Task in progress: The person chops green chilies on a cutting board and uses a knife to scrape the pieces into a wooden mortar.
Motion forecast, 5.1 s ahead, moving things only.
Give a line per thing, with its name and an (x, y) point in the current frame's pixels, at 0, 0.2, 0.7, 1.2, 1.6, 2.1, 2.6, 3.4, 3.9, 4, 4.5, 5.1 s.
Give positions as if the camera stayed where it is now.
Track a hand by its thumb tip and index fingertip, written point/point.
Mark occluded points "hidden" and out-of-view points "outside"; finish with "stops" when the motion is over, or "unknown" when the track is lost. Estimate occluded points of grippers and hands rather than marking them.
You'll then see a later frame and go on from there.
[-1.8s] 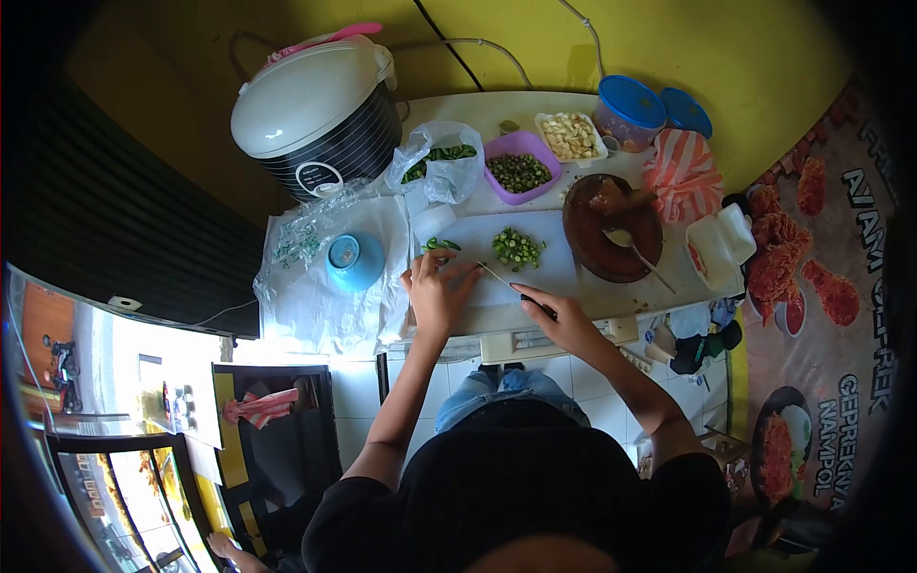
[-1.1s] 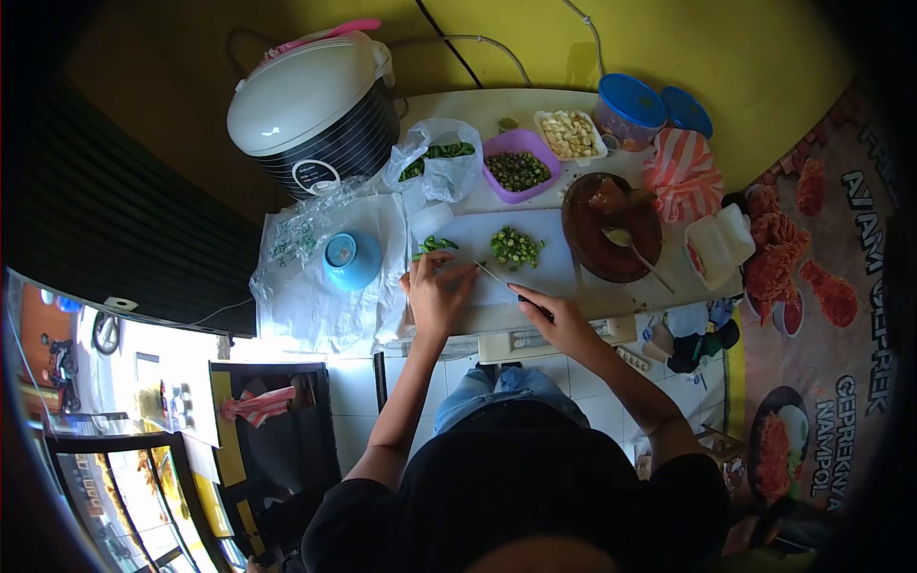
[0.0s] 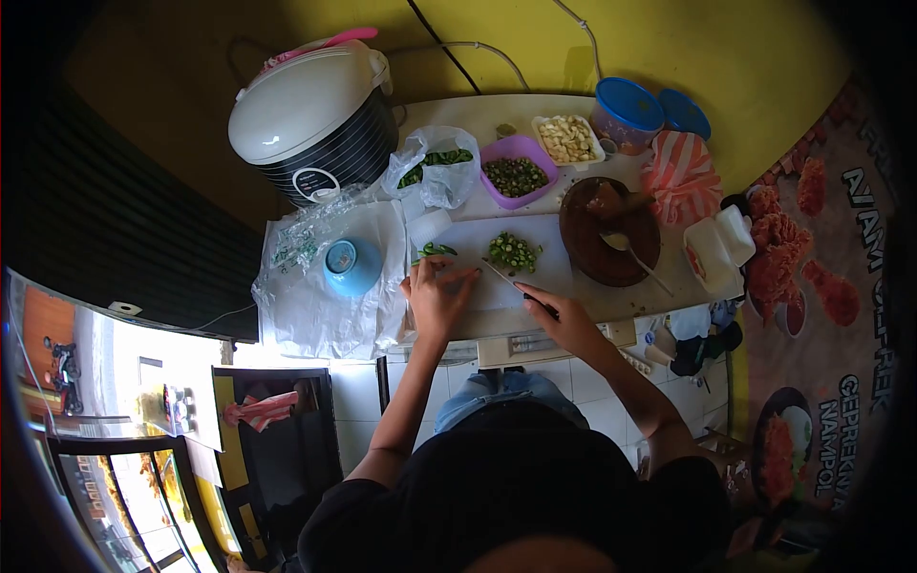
green chili: hidden hidden hidden hidden (471, 255) (481, 275) stops
left hand: (474, 279)/(468, 271) (483, 274)/(478, 263) (433, 251)/(433, 240) (465, 252)/(460, 249) (465, 261)/(461, 255) (474, 287)/(471, 278) stops

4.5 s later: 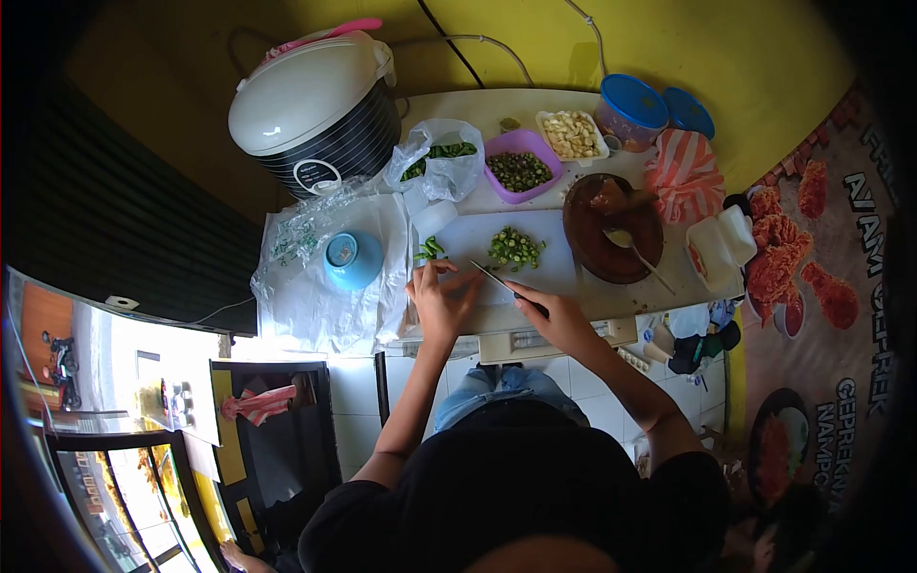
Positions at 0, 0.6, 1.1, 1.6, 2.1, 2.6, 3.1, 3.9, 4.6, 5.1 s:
green chili: hidden hidden hidden hidden hidden hidden (440, 259) (485, 268) stops
left hand: (476, 282)/(472, 273) (476, 280)/(473, 271) (476, 282)/(471, 272) (477, 282)/(471, 275) (476, 279)/(471, 274) (467, 270)/(458, 257) (436, 267)/(433, 260) (481, 277)/(475, 269) stops

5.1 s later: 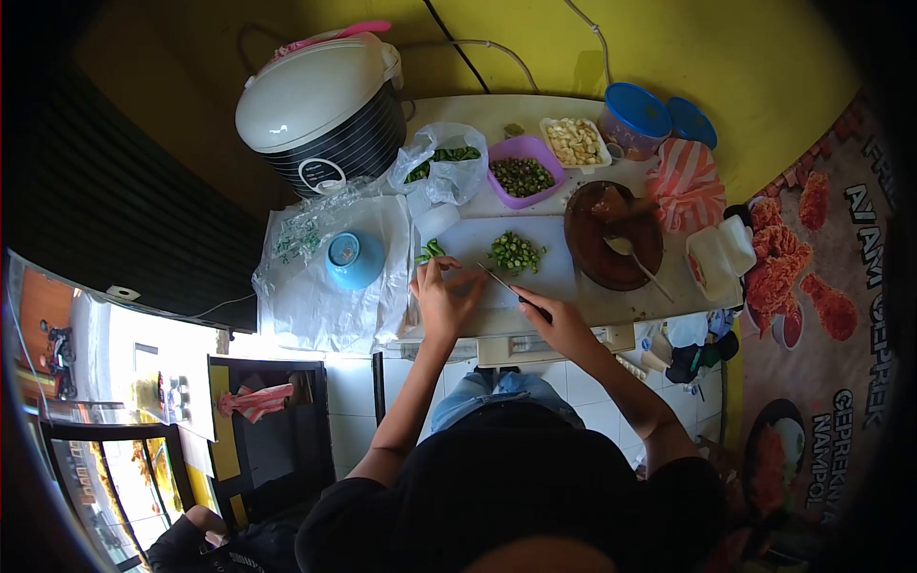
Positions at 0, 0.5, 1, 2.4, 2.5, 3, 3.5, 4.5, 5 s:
left hand: (481, 281)/(475, 275) (485, 273)/(479, 268) (418, 264)/(417, 250) (482, 280)/(478, 271) (482, 280)/(479, 271) (479, 280)/(475, 273) stops

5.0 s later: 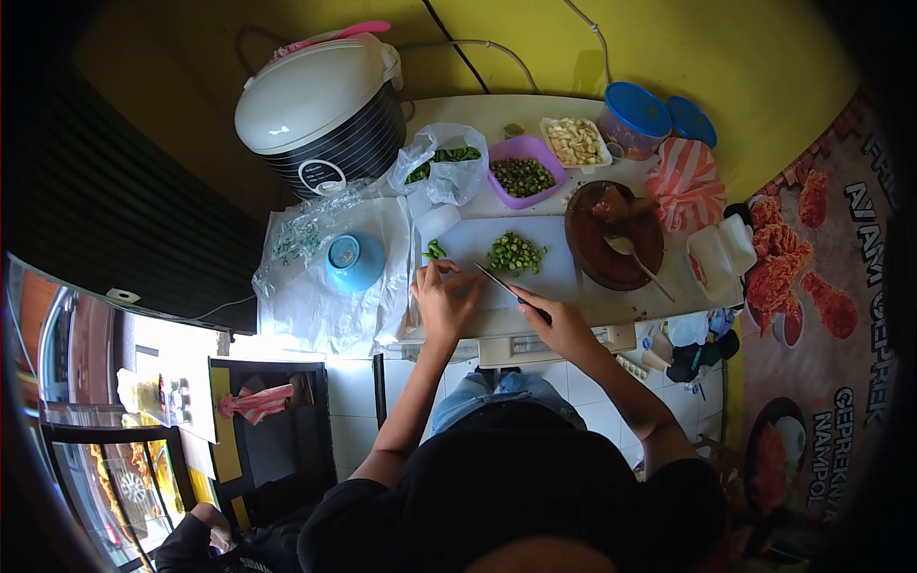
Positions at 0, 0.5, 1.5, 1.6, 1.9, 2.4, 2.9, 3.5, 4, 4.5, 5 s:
green chili: hidden hidden hidden hidden (440, 254) (473, 270) (482, 271) stops
left hand: (480, 282)/(473, 275) (481, 280)/(473, 273) (422, 267)/(421, 257) (429, 262)/(428, 253) (440, 257)/(439, 252) (469, 278)/(466, 268) (478, 282)/(472, 273) stops

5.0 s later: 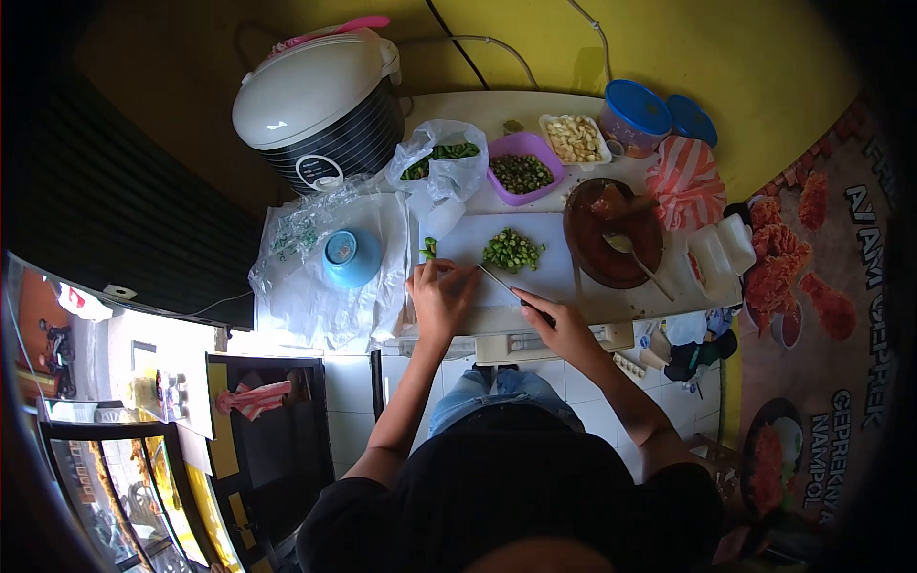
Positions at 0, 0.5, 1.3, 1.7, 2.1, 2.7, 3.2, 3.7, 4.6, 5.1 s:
left hand: (473, 279)/(470, 269) (471, 281)/(469, 272) (471, 280)/(468, 271) (470, 280)/(467, 272) (469, 281)/(469, 273) (473, 278)/(467, 269) (435, 263)/(433, 250) (422, 260)/(421, 252) (477, 278)/(474, 268) (475, 277)/(471, 268)

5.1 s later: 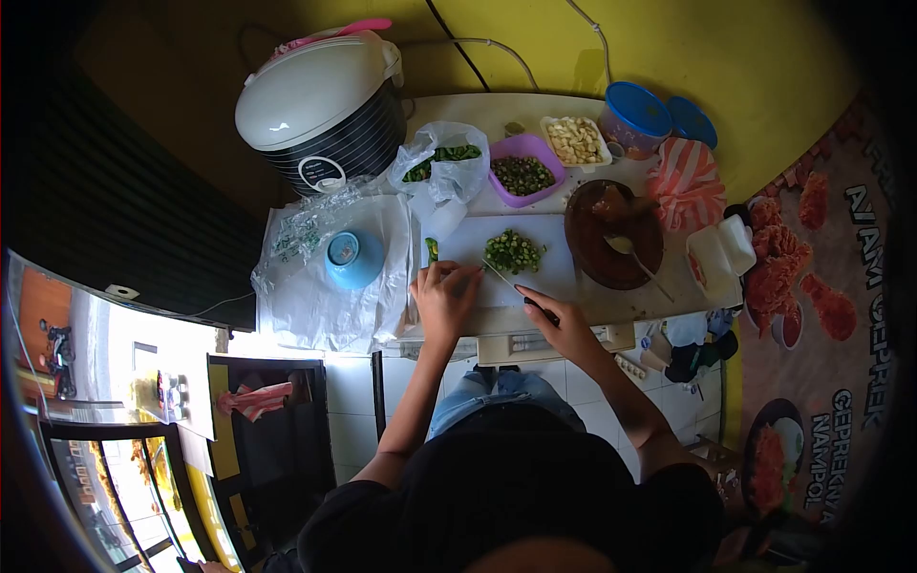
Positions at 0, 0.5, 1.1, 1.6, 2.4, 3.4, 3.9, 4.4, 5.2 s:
left hand: (477, 278)/(473, 269) (476, 278)/(472, 269) (475, 276)/(472, 269) (476, 279)/(471, 270) (475, 278)/(471, 272) (474, 280)/(469, 272) (473, 281)/(471, 274) (473, 282)/(470, 274) (452, 266)/(448, 249)

